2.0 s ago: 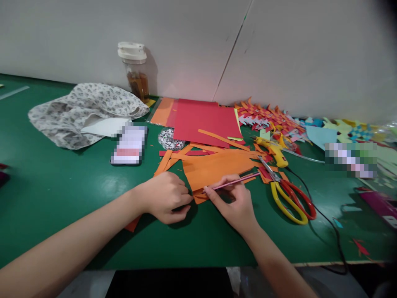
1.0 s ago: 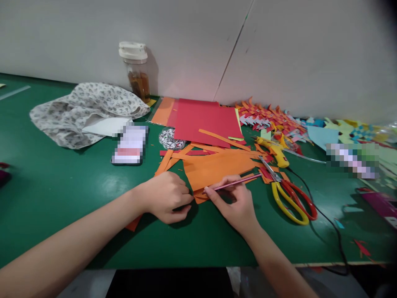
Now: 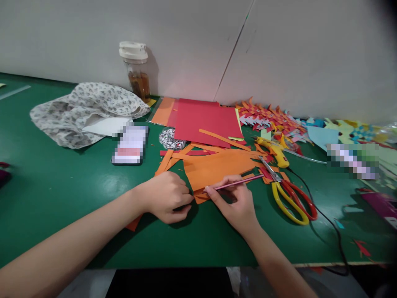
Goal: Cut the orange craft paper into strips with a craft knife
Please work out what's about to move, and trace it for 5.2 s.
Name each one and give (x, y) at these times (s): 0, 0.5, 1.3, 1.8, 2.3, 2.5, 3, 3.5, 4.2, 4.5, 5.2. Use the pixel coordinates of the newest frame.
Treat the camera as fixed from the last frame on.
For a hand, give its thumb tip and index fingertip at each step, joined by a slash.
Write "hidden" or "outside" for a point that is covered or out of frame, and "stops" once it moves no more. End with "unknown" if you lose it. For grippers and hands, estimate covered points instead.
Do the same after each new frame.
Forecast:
pink craft knife: (234, 183) (236, 183) (233, 181) (235, 183) (238, 184) (236, 184) (237, 185) (237, 183) (267, 197) (254, 203) (213, 215)
folded orange paper sheet: (215, 170) (215, 170) (215, 169) (215, 169) (215, 169) (215, 169) (215, 169) (215, 169) (218, 169) (220, 170) (212, 162)
orange paper strip: hidden hidden hidden hidden hidden hidden hidden hidden (217, 193) (218, 193) (227, 186)
left hand: (190, 205)/(187, 206) (190, 205)/(187, 206) (191, 207)/(191, 205) (190, 209)/(194, 206) (191, 208)/(195, 206) (191, 208)/(196, 205) (191, 209)/(195, 206) (191, 209)/(195, 206) (189, 186)/(193, 185) (192, 181)/(198, 183) (187, 170)/(190, 174)
right hand: (208, 189)/(220, 188) (209, 189)/(221, 187) (207, 188)/(219, 186) (209, 188)/(220, 187) (209, 190)/(221, 188) (209, 190)/(221, 188) (208, 190)/(221, 189) (208, 190)/(220, 188) (238, 178)/(248, 179) (233, 183)/(224, 180) (200, 203)/(188, 197)

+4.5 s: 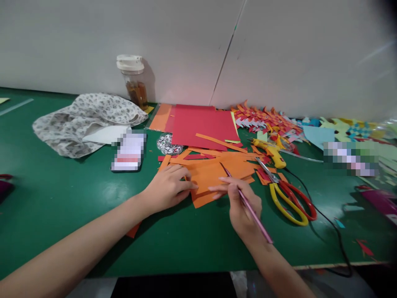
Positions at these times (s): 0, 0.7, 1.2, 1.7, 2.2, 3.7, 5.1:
pink craft knife: (248, 205) (210, 219) (210, 221) (214, 205) (220, 190) (236, 199) (244, 198)
folded orange paper sheet: (216, 174) (208, 166) (206, 162) (208, 159) (196, 120) (181, 180) (211, 181)
orange paper strip: (214, 197) (222, 189) (223, 190) (227, 189) (265, 193) stops
left hand: (189, 186)/(196, 187) (184, 175)/(187, 179) (182, 172)/(185, 176) (180, 169)/(182, 172) (183, 159)/(180, 162) (181, 162)/(180, 163) unknown
right hand: (227, 186)/(219, 184) (197, 207)/(186, 201) (197, 209)/(187, 203) (201, 195)/(200, 194) (207, 185)/(212, 177) (212, 203)/(216, 178) (220, 190)/(228, 175)

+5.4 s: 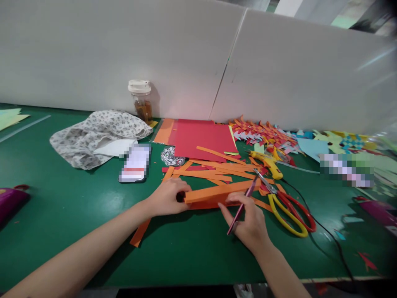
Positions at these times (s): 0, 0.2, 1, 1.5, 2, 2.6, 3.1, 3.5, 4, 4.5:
pink craft knife: (243, 205) (228, 209) (261, 228) (236, 206) (234, 202) (278, 203) (316, 212) (282, 214) (239, 216) (229, 206)
folded orange paper sheet: (218, 196) (217, 196) (219, 202) (215, 198) (214, 195) (216, 200) (217, 206) (218, 212) (216, 203) (215, 198)
right hand: (223, 203)/(228, 198) (213, 210)/(217, 205) (231, 222)/(232, 232) (217, 201)/(225, 210) (217, 200)/(224, 207) (254, 202)/(261, 207) (288, 206)/(297, 212) unknown

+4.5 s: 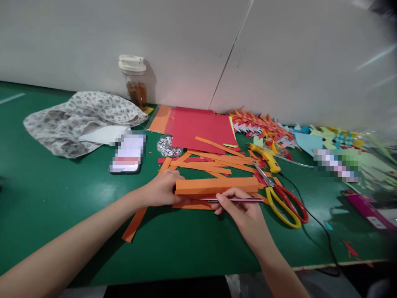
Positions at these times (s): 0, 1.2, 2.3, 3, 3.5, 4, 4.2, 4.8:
pink craft knife: (231, 199) (291, 207) (239, 190) (291, 216) (267, 213) (271, 194) (256, 195) (250, 204)
folded orange paper sheet: (215, 190) (219, 202) (210, 196) (216, 197) (211, 190) (211, 190) (211, 190) (214, 196)
left hand: (188, 200)/(181, 198) (190, 202)/(188, 200) (190, 200)/(194, 176) (189, 201)/(201, 195) (195, 205)/(199, 194) (196, 205)/(198, 194) (194, 205)/(198, 194) (192, 209)/(205, 192)
right hand: (218, 195)/(220, 203) (274, 202)/(274, 208) (226, 195)/(229, 200) (294, 211)/(249, 188) (243, 203)/(240, 197) (254, 186)/(246, 187) (243, 189)/(237, 191) (238, 198)/(234, 202)

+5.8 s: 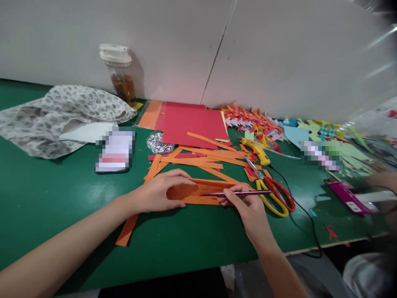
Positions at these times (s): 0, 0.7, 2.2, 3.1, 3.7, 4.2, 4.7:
pink craft knife: (239, 193) (257, 195) (281, 195) (226, 193) (267, 194) (312, 203) (226, 192)
left hand: (185, 204)/(197, 187) (185, 203)/(196, 187) (184, 194)/(196, 190) stops
right hand: (224, 189)/(227, 195) (244, 191)/(246, 197) (267, 191)/(270, 196) (213, 189)/(217, 196) (255, 191)/(260, 197) (288, 192)/(293, 200) (214, 190)/(218, 197)

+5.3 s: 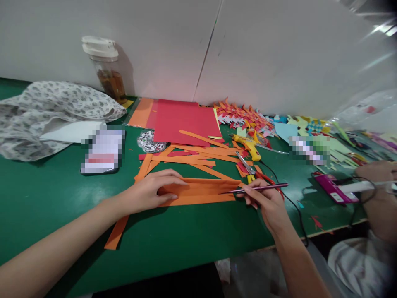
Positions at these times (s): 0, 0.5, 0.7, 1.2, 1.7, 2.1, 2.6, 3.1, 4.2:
pink craft knife: (257, 189) (284, 190) (280, 193) (217, 191) (258, 190) (279, 191) (243, 192) (275, 192) (275, 208)
right hand: (244, 186)/(247, 192) (266, 186)/(270, 193) (260, 187)/(262, 193) (203, 190)/(206, 196) (244, 188)/(246, 194) (263, 187)/(267, 195) (227, 189)/(231, 197) (256, 187)/(258, 195) (252, 202)/(255, 213)

